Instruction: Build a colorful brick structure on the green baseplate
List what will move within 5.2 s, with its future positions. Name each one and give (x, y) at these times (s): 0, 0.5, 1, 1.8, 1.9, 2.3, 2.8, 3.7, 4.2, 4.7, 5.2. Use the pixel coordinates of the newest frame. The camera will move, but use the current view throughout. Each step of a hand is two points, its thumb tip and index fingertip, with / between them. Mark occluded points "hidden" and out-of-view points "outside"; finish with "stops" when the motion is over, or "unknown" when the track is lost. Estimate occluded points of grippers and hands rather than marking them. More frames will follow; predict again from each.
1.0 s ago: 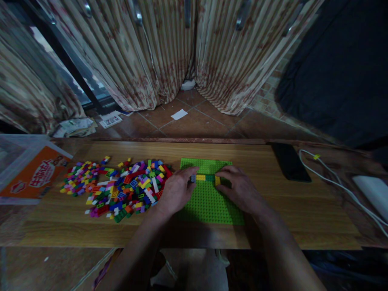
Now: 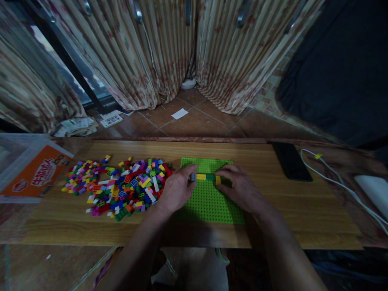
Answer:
left hand: (193, 183)/(198, 166) (192, 183)/(198, 166) (192, 183)/(198, 166) (192, 183)/(198, 167) (192, 183)/(198, 167) (192, 184)/(198, 167) (194, 184)/(197, 166) (194, 180)/(197, 177) (194, 180)/(200, 180) (193, 180)/(196, 186) (193, 180)/(198, 179)

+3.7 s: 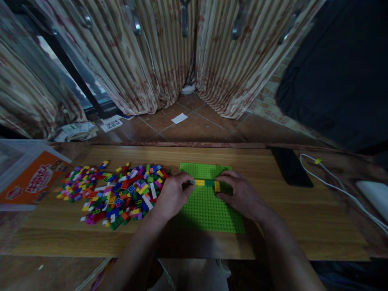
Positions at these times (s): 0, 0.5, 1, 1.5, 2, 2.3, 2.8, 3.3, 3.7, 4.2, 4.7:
left hand: (192, 186)/(196, 184) (192, 186)/(198, 186) (192, 187)/(195, 193) (191, 186)/(196, 185) (163, 166)/(169, 160) (149, 164)/(156, 159) (137, 170)/(146, 165) (142, 172)/(150, 168) (163, 168)/(169, 166) (170, 168)/(176, 167) (153, 162)/(157, 160)
right hand: (218, 194)/(214, 182) (218, 194)/(214, 182) (218, 193)/(213, 183) (219, 193)/(214, 181) (193, 154)/(189, 152) (179, 157)/(178, 154) (176, 162)/(176, 158) (177, 156)/(177, 155) (191, 187)/(192, 176) (193, 190)/(191, 183) (219, 187)/(219, 177)

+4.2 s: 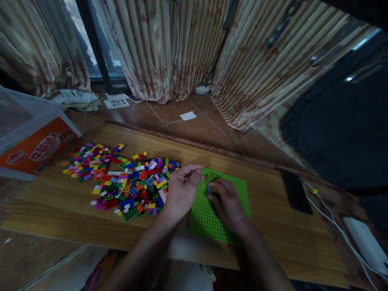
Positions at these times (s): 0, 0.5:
left hand: (201, 170)/(205, 170) (189, 160)/(189, 158)
right hand: (210, 195)/(208, 187) (237, 198)/(237, 188)

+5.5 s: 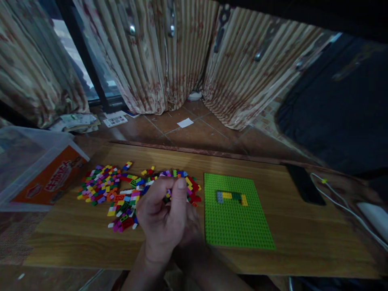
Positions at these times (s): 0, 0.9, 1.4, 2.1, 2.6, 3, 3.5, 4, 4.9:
left hand: (179, 183)/(182, 194) (214, 205)/(221, 205) (214, 206)/(220, 210) (215, 204)/(220, 207) (216, 204)/(220, 207) (216, 204)/(220, 209) (216, 204)/(220, 209) (215, 203)/(220, 205) (217, 210)/(219, 207)
right hand: (164, 216)/(163, 207) (220, 212)/(223, 206) (224, 214)/(221, 204) (225, 214)/(222, 205) (225, 213)/(221, 206) (225, 211)/(219, 208) (225, 212)/(220, 206) (227, 214)/(224, 203) (225, 216)/(222, 205)

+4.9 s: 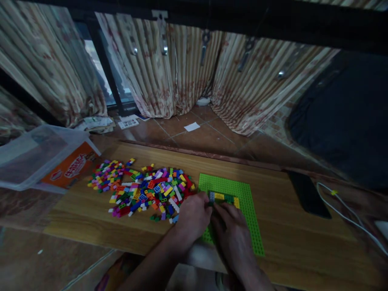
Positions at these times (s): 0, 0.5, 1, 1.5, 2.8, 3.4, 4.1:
small red brick: hidden hidden hidden hidden hidden (144, 183) (122, 166)
left hand: (208, 210)/(210, 207) (233, 208)/(236, 212) (206, 192)/(206, 203) (147, 181)/(151, 178) (141, 183)/(148, 181) (146, 192)/(154, 186) (124, 169)/(126, 162)
right hand: (215, 216)/(214, 206) (221, 221)/(219, 218) unknown

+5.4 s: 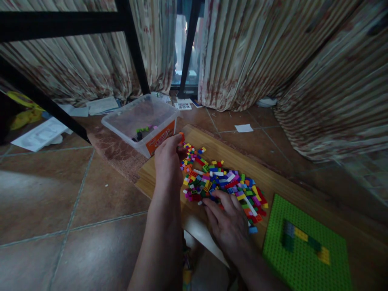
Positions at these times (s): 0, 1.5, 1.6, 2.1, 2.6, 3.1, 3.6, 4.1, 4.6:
yellow brick: hidden (216, 188) (228, 190) (296, 242) outside (327, 269) (295, 253) stops
small red brick: (182, 139) (222, 163) (222, 169) (241, 186) hidden hidden hidden hidden hidden
left hand: (182, 135)/(181, 142) (227, 168)/(222, 159) (227, 176)/(225, 168) (243, 191)/(246, 185) unknown
right hand: (209, 207)/(204, 202) (213, 193)/(217, 185) (227, 197)/(230, 187) (311, 254)/(289, 236) outside (339, 283)/(328, 269) (298, 262)/(295, 250) (298, 260)/(295, 254) (298, 257)/(296, 253)

